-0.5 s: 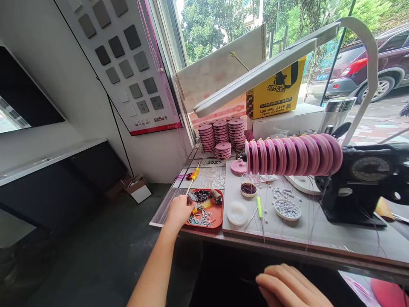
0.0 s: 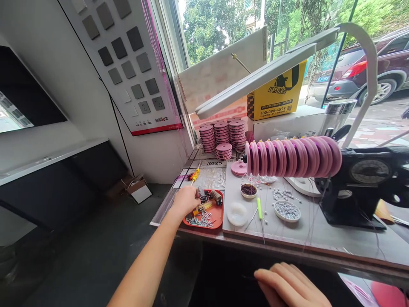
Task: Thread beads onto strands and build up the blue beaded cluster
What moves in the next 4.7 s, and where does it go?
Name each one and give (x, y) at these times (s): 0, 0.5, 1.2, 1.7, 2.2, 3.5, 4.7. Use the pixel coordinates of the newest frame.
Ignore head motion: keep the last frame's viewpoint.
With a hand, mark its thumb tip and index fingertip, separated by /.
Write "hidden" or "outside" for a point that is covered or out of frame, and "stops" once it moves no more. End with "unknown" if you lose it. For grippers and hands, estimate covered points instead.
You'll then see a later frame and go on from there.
blue beaded cluster: hidden (225, 259) (223, 258) (223, 262) (225, 269) (230, 263) hidden
small dark bead: hidden (242, 269) (239, 265) (244, 272) (254, 277) hidden hidden
left hand: (202, 195)/(198, 197) (241, 266)/(243, 273) (236, 263)/(239, 276) (239, 269)/(240, 277) (251, 277)/(245, 272) (242, 270)/(239, 298) unknown

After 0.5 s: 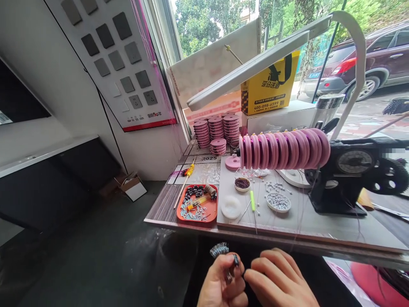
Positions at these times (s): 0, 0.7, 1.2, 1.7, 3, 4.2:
blue beaded cluster: (219, 251) (217, 251) (217, 254) (219, 260) (224, 255) hidden
small dark bead: (236, 260) (233, 257) (237, 262) (247, 266) hidden hidden
left hand: (235, 257)/(236, 264) (229, 254)/(233, 266) (232, 260)/(234, 267) (244, 267)/(238, 263) (236, 261)/(233, 287) unknown
right hand: (255, 281)/(248, 282) (255, 281)/(250, 286) (262, 269)/(256, 275) (260, 270)/(252, 266) (256, 276)/(247, 281) (259, 264)/(251, 269)

